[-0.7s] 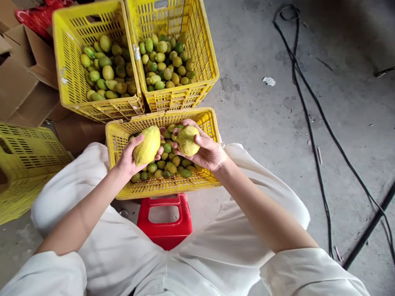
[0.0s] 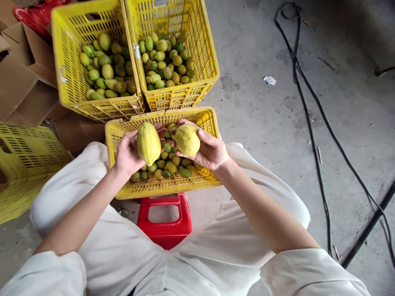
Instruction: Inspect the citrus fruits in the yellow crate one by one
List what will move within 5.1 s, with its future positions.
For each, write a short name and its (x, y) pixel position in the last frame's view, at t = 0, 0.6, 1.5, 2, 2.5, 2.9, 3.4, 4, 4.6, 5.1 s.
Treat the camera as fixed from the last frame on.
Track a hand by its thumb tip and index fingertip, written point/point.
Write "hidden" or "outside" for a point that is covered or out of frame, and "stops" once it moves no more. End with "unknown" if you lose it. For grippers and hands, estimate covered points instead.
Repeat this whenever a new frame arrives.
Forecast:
large oval yellow lemon: (149, 143) (144, 142) (148, 143) (143, 145) (141, 143) (143, 138) (143, 140) (151, 154) (151, 155) (105, 79)
round blemished yellow lemon: (187, 141) (195, 144) (185, 140) (194, 144) (197, 147) (189, 136) (187, 135) (181, 147) hidden hidden
left hand: (138, 129)/(152, 123) (135, 126)/(154, 122) (139, 129)/(149, 127) (138, 126)/(151, 127) (137, 125)/(150, 126) (136, 128)/(149, 121) (133, 124)/(150, 122) (156, 144)/(154, 147) (152, 145)/(154, 148) (44, 88)/(76, 83)
right hand: (200, 129)/(181, 123) (200, 130)/(186, 129) (194, 132)/(183, 124) (198, 123)/(191, 130) (195, 125)/(190, 132) (198, 121)/(185, 127) (195, 125)/(185, 121) (180, 137)/(178, 139) (202, 104)/(192, 101) (196, 114)/(193, 111)

